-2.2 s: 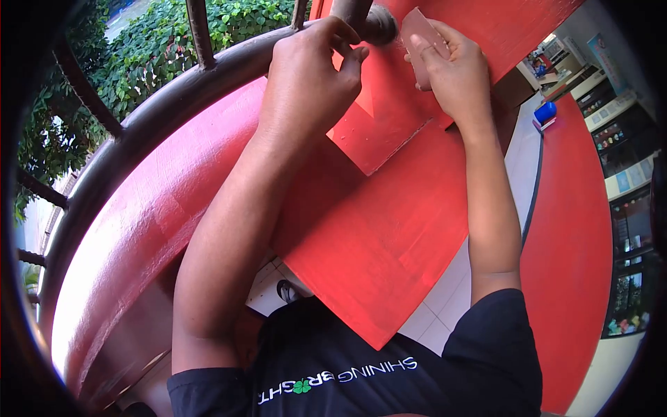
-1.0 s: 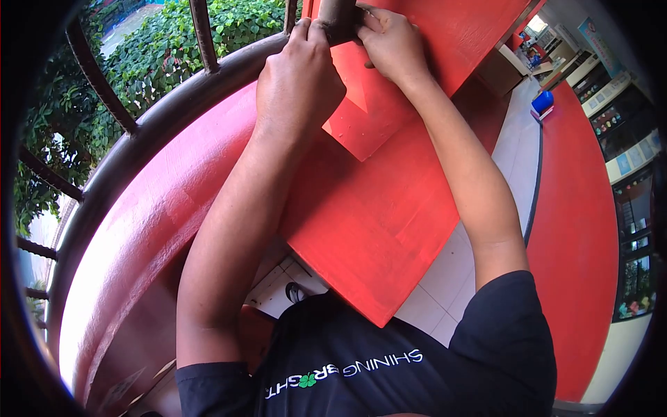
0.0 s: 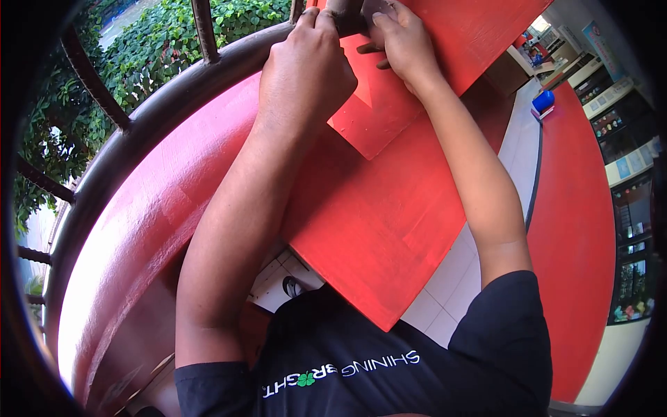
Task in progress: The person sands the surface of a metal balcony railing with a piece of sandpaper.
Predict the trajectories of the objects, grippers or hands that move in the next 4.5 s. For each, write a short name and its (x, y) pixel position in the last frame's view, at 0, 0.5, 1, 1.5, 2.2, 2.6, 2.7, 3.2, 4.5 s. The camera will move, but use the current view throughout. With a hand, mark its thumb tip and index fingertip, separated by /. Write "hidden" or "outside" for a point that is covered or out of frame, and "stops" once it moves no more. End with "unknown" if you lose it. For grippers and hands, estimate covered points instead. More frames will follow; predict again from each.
folded piece of sandpaper: (376, 14) (375, 10) (365, 18) (370, 8) (352, 0) outside outside (330, 3) outside
left hand: (337, 48)/(326, 13) (334, 53)/(325, 20) (330, 46)/(332, 18) (268, 69)/(269, 44) (269, 110)/(277, 78) (255, 85)/(259, 51) (261, 84)/(267, 54) (269, 85)/(268, 58) (269, 91)/(266, 69)
right hand: (372, 14)/outside (375, 23)/(374, 1) (368, 36)/(363, 26) (358, 34)/(348, 16) (353, 13)/outside outside outside outside outside

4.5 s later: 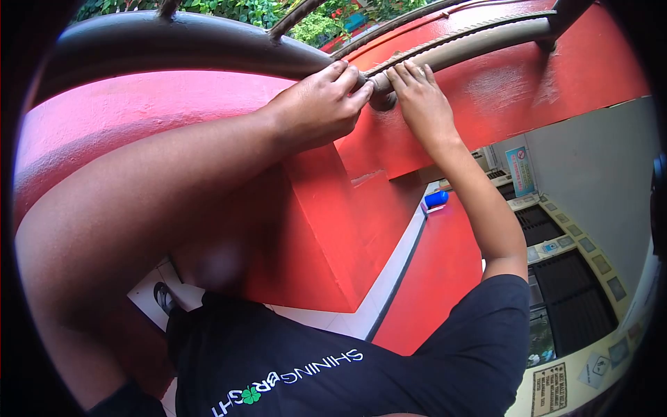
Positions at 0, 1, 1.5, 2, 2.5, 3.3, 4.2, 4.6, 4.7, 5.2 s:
folded piece of sandpaper: (404, 71) (391, 80) (391, 78) (409, 53) (431, 55) (384, 80) (410, 70) (465, 48) (434, 49) (498, 36)
left hand: (339, 109)/(344, 94) (339, 113)/(342, 101) (339, 109)/(341, 99) (338, 112)/(342, 99) (338, 118)/(339, 108) (338, 124)/(340, 114) (339, 119)/(340, 108) (337, 117)/(339, 106) (340, 113)/(341, 102) (348, 115)/(347, 105)
right hand: (455, 55)/(456, 39) (429, 70)/(421, 46) (400, 83)/(389, 61) (411, 77)/(403, 57) (429, 63)/(428, 61) (403, 92)/(399, 66) (396, 90)/(388, 69) (428, 78)/(412, 57) (439, 70)/(425, 48) (466, 61)/(450, 37)

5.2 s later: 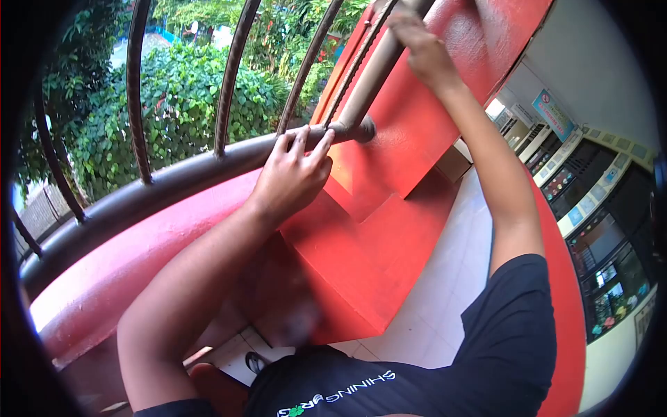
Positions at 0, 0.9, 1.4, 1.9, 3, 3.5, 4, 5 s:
folded piece of sandpaper: (402, 15) (358, 101) (355, 116) (417, 121) (367, 127) (359, 134) (345, 125) (340, 125)
left hand: (318, 170)/(314, 161) (307, 152)/(319, 145) (306, 154)/(323, 147) (299, 133)/(316, 114) (182, 218)/(166, 187) (235, 197)/(243, 170) (299, 122)/(280, 111) (293, 120)/(276, 117)
right hand: (395, 59)/(367, 49) (370, 86)/(356, 82) (364, 132)/(355, 119) (411, 133)/(423, 112) (362, 130)/(356, 135) (361, 148)/(355, 128) (348, 138)/(337, 123) (336, 135)/(327, 124)

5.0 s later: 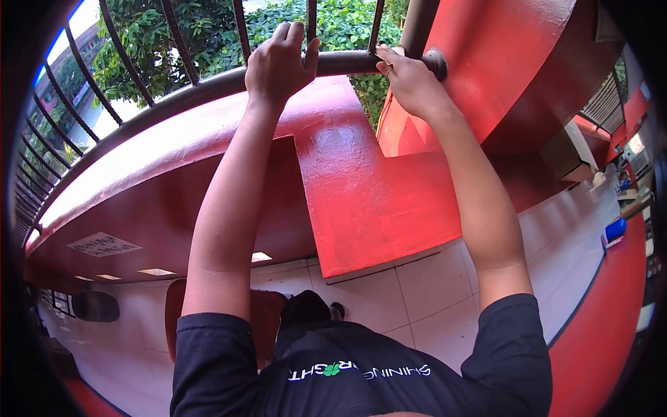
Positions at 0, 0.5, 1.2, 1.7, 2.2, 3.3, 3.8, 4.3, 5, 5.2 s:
folded piece of sandpaper: (392, 52) (389, 55) (391, 53) (389, 57) (383, 63) (374, 62) (347, 50) (335, 49) (334, 54) (325, 55)
left hand: (316, 40)/(298, 38) (319, 39)/(300, 39) (263, 54)/(254, 51) (257, 72)/(242, 67) (255, 77)/(248, 66) (298, 53)/(293, 55) stops
right hand: (382, 61)/(379, 52) (386, 62)/(387, 49) (386, 59)/(384, 48) (386, 69)/(383, 51) (380, 80)/(377, 51) (374, 78)/(380, 54) (345, 74)/(348, 55) (335, 59)/(335, 45) (338, 67)/(337, 44) (330, 67)/(322, 45)

